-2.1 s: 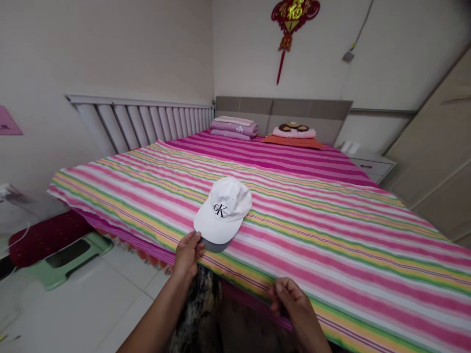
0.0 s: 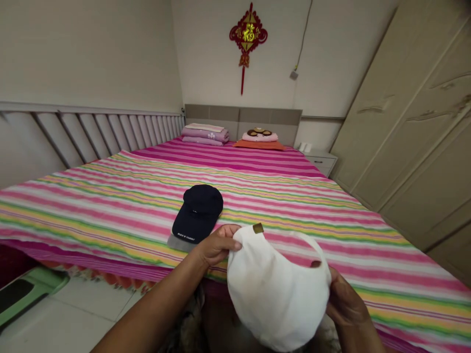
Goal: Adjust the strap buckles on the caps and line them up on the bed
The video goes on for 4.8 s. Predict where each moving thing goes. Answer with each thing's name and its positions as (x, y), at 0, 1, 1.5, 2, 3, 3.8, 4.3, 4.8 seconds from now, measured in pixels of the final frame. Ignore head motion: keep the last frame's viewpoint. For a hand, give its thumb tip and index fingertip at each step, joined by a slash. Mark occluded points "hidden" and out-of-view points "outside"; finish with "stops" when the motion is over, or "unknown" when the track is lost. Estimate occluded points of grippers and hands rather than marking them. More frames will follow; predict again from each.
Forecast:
white CK baseball cap: (277, 290) (264, 352) outside (262, 348) (260, 342) (258, 350) (260, 351) (263, 352)
left hand: (244, 247)/(249, 241) (279, 284)/(269, 280) (275, 289)/(271, 274) (257, 259)/(257, 255) (266, 278)/(263, 263) (262, 278)/(261, 269) (257, 269)/(258, 263) (263, 280)/(262, 271)

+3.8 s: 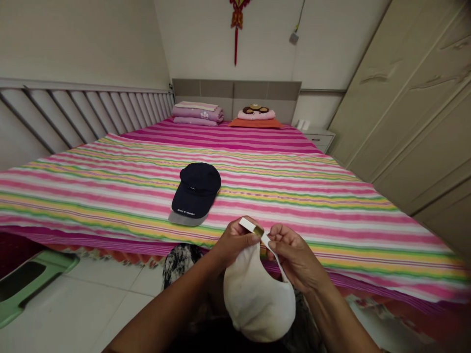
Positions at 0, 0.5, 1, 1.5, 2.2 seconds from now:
white CK baseball cap: (258, 295) (259, 297) (261, 297) (269, 301) (268, 303)
left hand: (260, 238)/(259, 232) (255, 232)/(256, 228) (261, 240)/(260, 234) (235, 219)/(263, 232) (259, 242)/(258, 247)
right hand: (268, 242)/(273, 236) (268, 241)/(270, 237) (268, 241)/(272, 252) (275, 240)/(278, 250) (272, 241)/(268, 247)

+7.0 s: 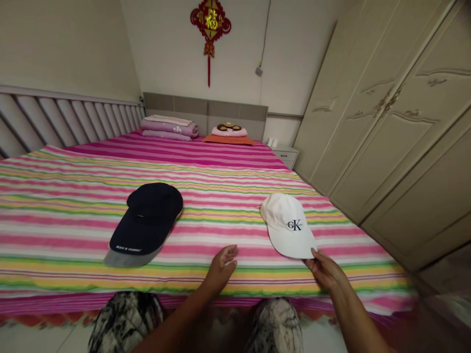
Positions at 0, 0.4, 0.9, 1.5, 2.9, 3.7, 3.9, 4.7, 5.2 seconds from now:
navy baseball cap: (148, 218) (148, 218) (148, 218) (148, 218) (148, 218) (149, 214) (149, 201) (237, 284) (234, 308)
left hand: (237, 262)/(236, 247) (237, 264)/(238, 249) (238, 266)/(238, 251) (167, 255)/(166, 259) (134, 259)/(129, 257) (132, 241)/(129, 243) (130, 233)/(124, 233) (178, 274)/(193, 277) (183, 267)/(186, 264)
right hand: (306, 247)/(309, 244) (312, 247)/(314, 244) (286, 261)/(289, 260) (240, 282)/(242, 278) (224, 302)/(227, 297) (221, 304)/(224, 299) (218, 305)/(222, 301) (266, 274)/(251, 252) (282, 294)/(266, 281)

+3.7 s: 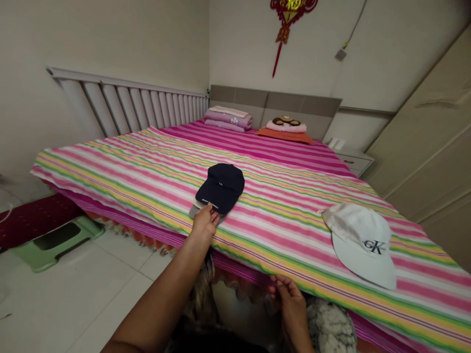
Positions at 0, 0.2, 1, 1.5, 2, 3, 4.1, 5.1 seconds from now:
navy baseball cap: (222, 187) (224, 177) (300, 268) (296, 285) (298, 304) (284, 317) (280, 323) (278, 319)
left hand: (212, 204)/(210, 204) (213, 197)/(210, 196) (248, 239)/(258, 246) (257, 235)/(257, 234) (269, 249)/(272, 244) (287, 269)/(289, 260) (294, 272)/(293, 263) (294, 271)/(293, 267)
right hand: (276, 278)/(277, 277) (274, 278)/(275, 277) (351, 267)/(324, 244) (364, 292)/(337, 276) (359, 311)/(341, 299) (360, 286)/(344, 284) (306, 277)/(306, 294) (304, 274)/(302, 283)

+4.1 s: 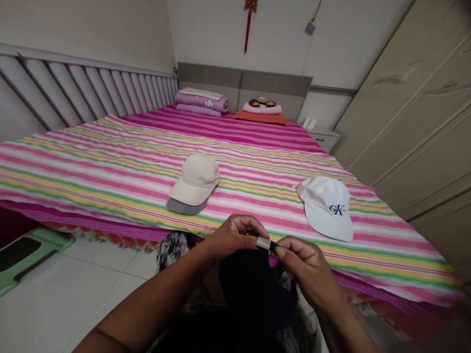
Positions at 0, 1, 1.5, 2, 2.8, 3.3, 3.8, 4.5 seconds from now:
right hand: (275, 246)/(276, 260) (274, 244)/(274, 251) (278, 240)/(280, 251) (274, 239)/(275, 249) (271, 242)/(273, 248) (271, 242)/(275, 247) (270, 245)/(276, 243) (267, 245)/(273, 244)

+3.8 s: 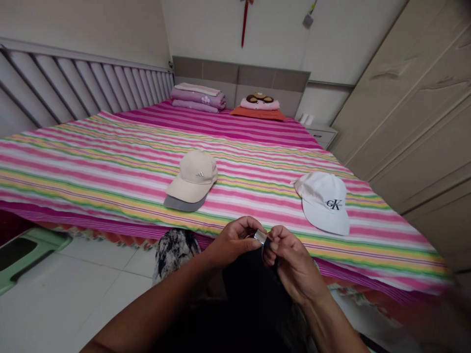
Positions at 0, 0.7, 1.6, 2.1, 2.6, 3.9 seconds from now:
navy baseball cap: (255, 285) (256, 285) (262, 279) (250, 285) (256, 285) (248, 246)
left hand: (263, 244)/(263, 234) (264, 243)/(267, 233) (252, 217)/(256, 213) (259, 239)/(253, 247) (256, 242)/(249, 247) unknown
right hand: (268, 240)/(274, 237) (265, 240)/(270, 238) (263, 242)/(267, 244) (275, 235)/(262, 235) (279, 243)/(282, 255) (290, 208)/(284, 206)

